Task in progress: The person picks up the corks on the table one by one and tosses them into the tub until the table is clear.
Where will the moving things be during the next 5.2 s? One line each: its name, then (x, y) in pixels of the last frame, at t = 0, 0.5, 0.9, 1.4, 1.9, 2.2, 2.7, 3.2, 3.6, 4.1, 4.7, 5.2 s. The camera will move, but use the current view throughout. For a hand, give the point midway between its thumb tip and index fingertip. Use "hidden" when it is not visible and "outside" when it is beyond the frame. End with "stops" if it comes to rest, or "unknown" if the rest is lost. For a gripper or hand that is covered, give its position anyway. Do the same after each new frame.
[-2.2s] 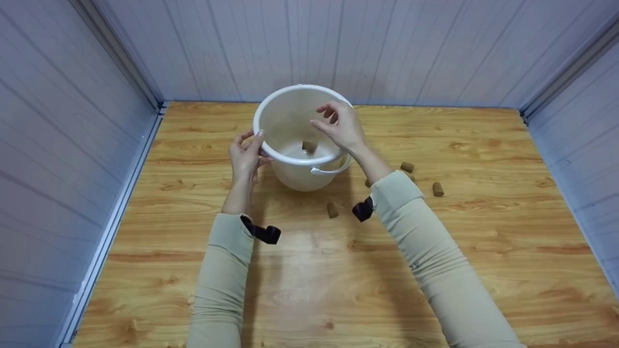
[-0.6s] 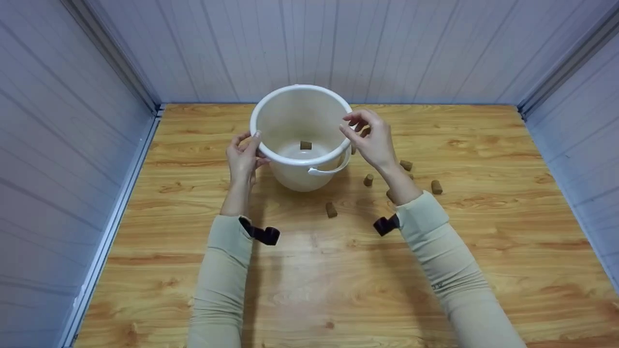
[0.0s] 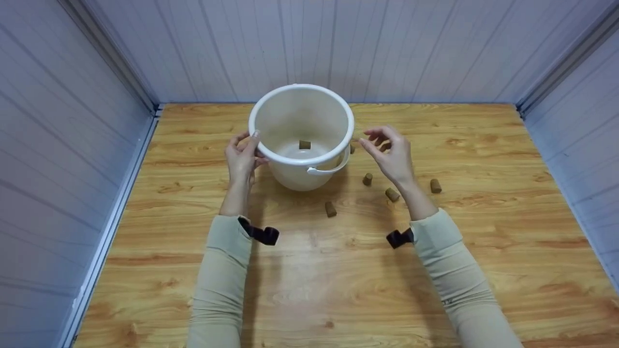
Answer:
right hand: (360, 135) (372, 152) (379, 166) (385, 179) (386, 187) (389, 189) (391, 191) (391, 197) (391, 197) (392, 196) (391, 194) (389, 188)

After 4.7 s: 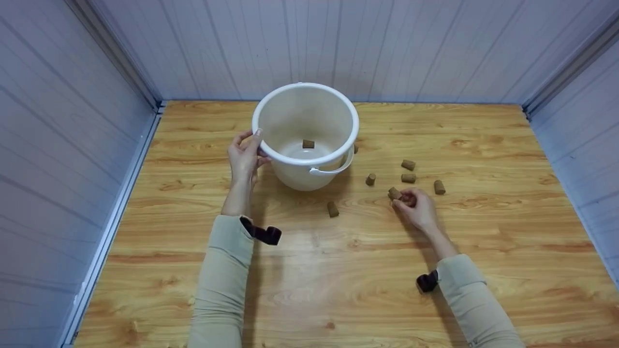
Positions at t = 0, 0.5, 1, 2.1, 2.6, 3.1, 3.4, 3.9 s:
brown cork: (395, 193) (392, 185) (389, 177) (361, 142) (342, 125) (329, 120) (325, 116) (314, 113)
right hand: (394, 195) (392, 189) (389, 180) (362, 145) (342, 129) (329, 123) (325, 120) (314, 117)

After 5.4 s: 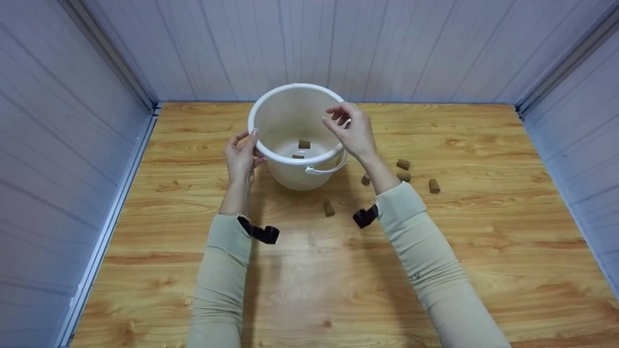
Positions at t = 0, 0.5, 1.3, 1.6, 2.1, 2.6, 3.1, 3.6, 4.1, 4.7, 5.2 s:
right hand: (323, 114) (338, 117) (362, 132) (362, 143) (365, 155) (364, 167) (363, 175) stops

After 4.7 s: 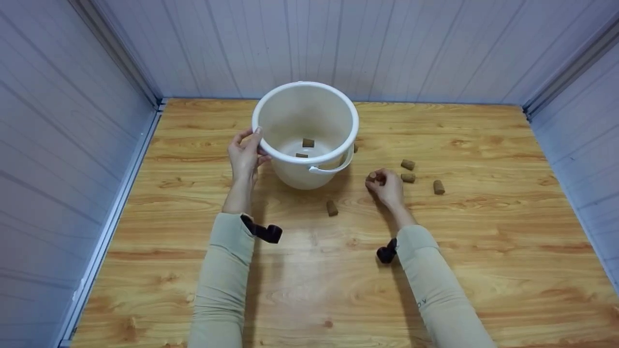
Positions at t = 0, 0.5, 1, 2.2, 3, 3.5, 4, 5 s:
brown cork: (371, 178) (372, 176) (371, 171) (363, 139) (340, 123) (330, 121) (326, 119) hidden
right hand: (367, 178) (367, 176) (365, 171) (356, 140) (334, 124) (325, 123) (321, 120) (322, 116)

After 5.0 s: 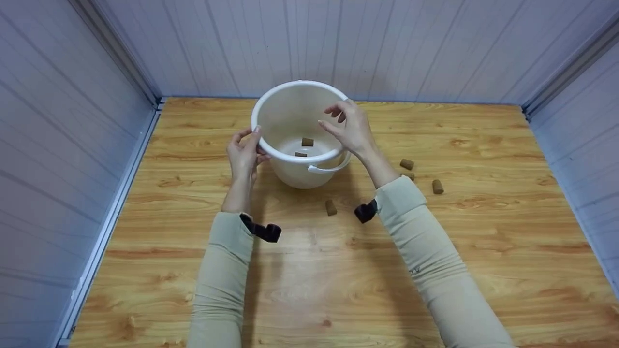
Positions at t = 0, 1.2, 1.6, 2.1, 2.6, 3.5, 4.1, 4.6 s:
right hand: (320, 116) (352, 139) (351, 156) (346, 170) (341, 183) (331, 201) (327, 204) (326, 205)

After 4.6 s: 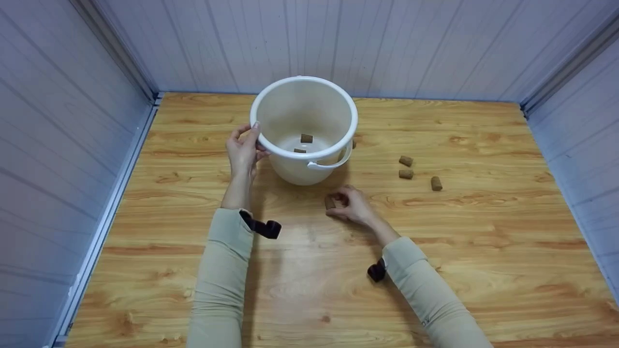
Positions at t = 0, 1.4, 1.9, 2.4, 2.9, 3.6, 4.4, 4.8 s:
brown cork: (330, 203) (330, 203) (330, 202) (330, 197) (330, 186) (328, 157) (318, 134) (316, 126)
right hand: (325, 202) (326, 201) (328, 201) (326, 197) (325, 186) (324, 157) (311, 133) (310, 128)

